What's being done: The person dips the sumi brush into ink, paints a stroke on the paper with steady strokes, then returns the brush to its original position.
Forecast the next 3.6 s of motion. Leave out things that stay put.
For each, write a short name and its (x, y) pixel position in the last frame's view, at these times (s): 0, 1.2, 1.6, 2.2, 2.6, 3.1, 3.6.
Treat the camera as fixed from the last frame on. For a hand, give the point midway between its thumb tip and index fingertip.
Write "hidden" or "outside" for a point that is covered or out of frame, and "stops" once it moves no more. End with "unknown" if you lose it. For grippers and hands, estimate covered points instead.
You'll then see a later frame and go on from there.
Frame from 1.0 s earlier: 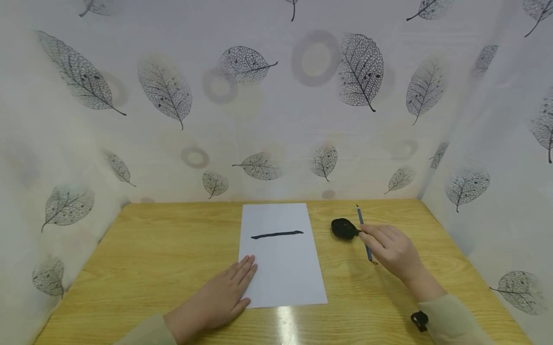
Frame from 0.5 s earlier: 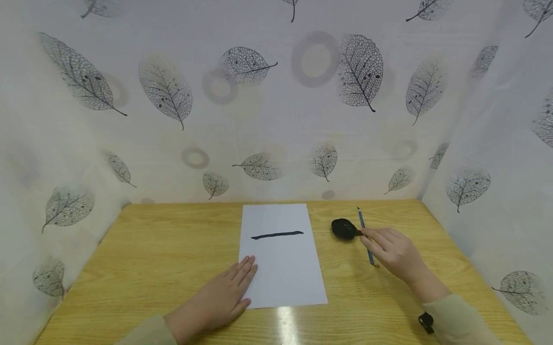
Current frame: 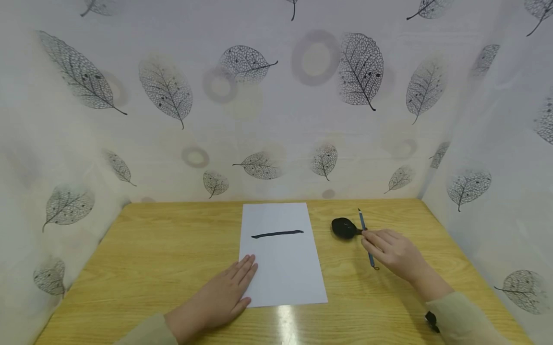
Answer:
right hand: (367, 240) (366, 248) (366, 251) (367, 253) stops

